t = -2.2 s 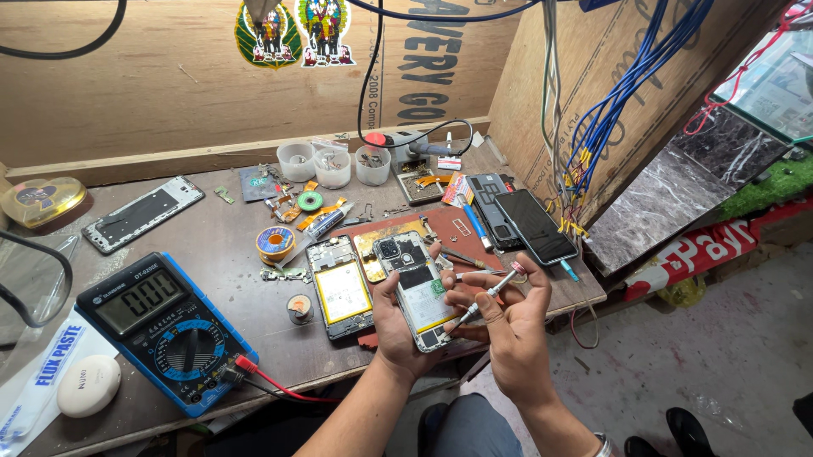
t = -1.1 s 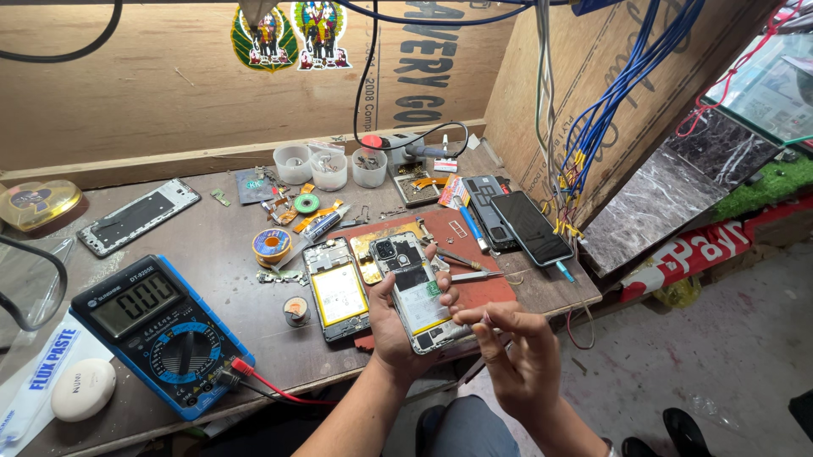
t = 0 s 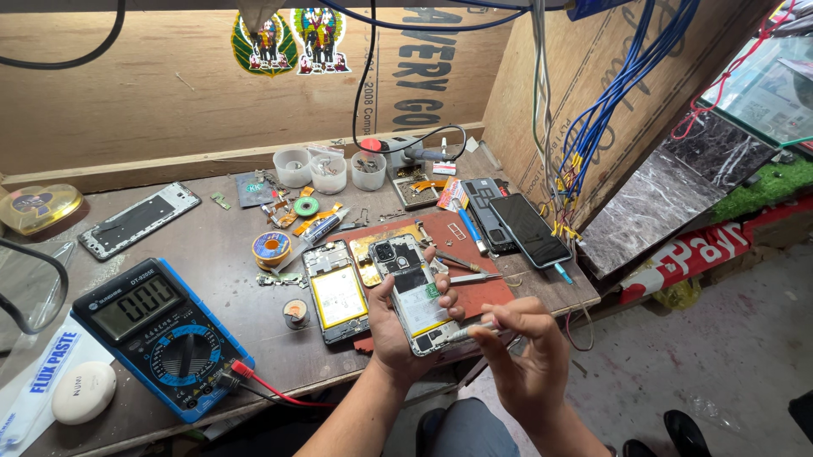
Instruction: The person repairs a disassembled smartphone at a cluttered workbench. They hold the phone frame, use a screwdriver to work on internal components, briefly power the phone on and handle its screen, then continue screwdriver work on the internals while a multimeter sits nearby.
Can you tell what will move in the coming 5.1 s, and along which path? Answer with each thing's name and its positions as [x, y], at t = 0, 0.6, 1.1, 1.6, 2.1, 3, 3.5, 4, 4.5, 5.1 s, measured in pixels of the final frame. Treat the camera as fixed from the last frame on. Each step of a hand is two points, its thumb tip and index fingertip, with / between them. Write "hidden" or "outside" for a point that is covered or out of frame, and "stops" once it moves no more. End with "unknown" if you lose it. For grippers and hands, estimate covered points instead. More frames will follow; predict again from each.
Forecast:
silver precision screwdriver with pink cap: [465, 331] [497, 280] [462, 229] [457, 229] [500, 241] [474, 333] [476, 326] [496, 298] [489, 303] [490, 301]
right hand: [480, 330]/[497, 313] [489, 294]/[512, 243] [457, 241]/[447, 193] [454, 241]/[452, 204] [475, 251]/[504, 228] [458, 344]/[483, 322] [459, 339]/[472, 313] [495, 306]/[526, 256] [490, 304]/[520, 257] [488, 302]/[520, 258]

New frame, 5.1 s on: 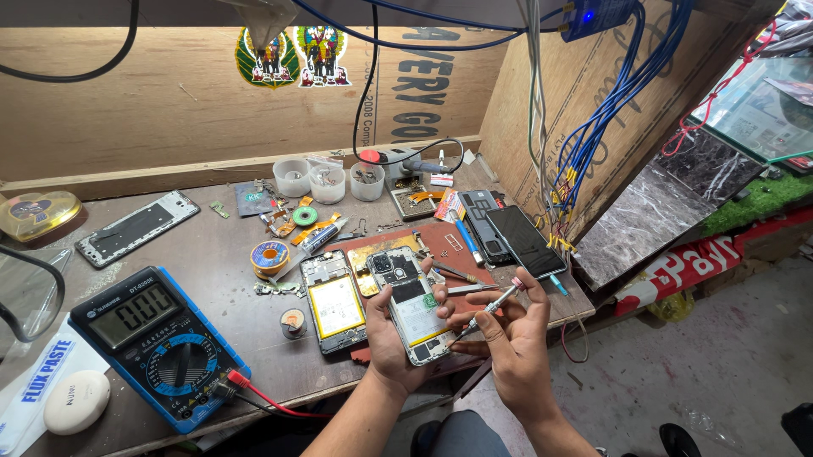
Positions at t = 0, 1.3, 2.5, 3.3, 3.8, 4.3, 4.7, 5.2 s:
silver precision screwdriver with pink cap: [486, 312] [481, 317] [471, 336] [500, 281] [448, 232] [445, 239] [452, 240] [473, 248]
right hand: [484, 313]/[515, 269] [470, 327]/[508, 278] [478, 326]/[499, 314] [498, 293]/[522, 238] [450, 246]/[436, 221] [450, 252]/[438, 221] [451, 251]/[462, 206] [456, 254]/[480, 221]

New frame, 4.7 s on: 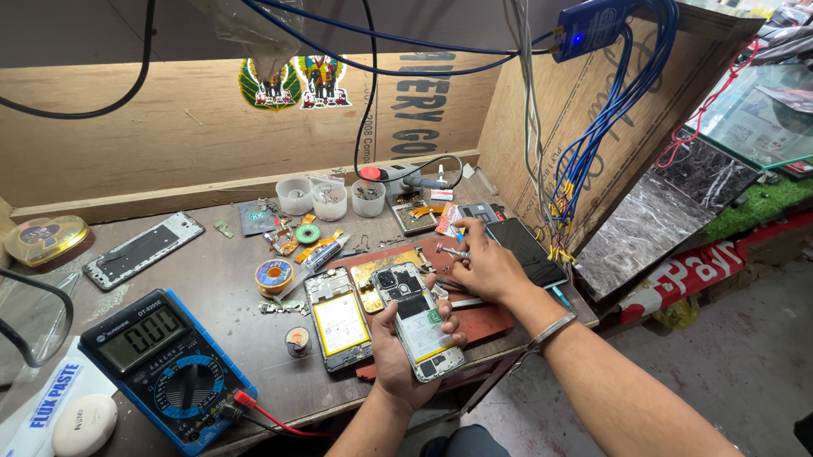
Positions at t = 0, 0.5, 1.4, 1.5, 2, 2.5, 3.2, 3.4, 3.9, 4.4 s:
silver precision screwdriver with pink cap: [453, 253] [475, 261] [458, 377] [459, 376] [451, 378] [457, 334] [462, 326] [461, 328] [453, 343] [440, 358]
right hand: [453, 264]/[463, 220] [458, 267]/[481, 234] [450, 385]/[468, 350] [448, 383]/[469, 349] [448, 386]/[457, 348] [456, 356]/[453, 313] [459, 330]/[487, 279] [459, 331]/[486, 282] [444, 359]/[473, 311] [458, 351]/[476, 330]

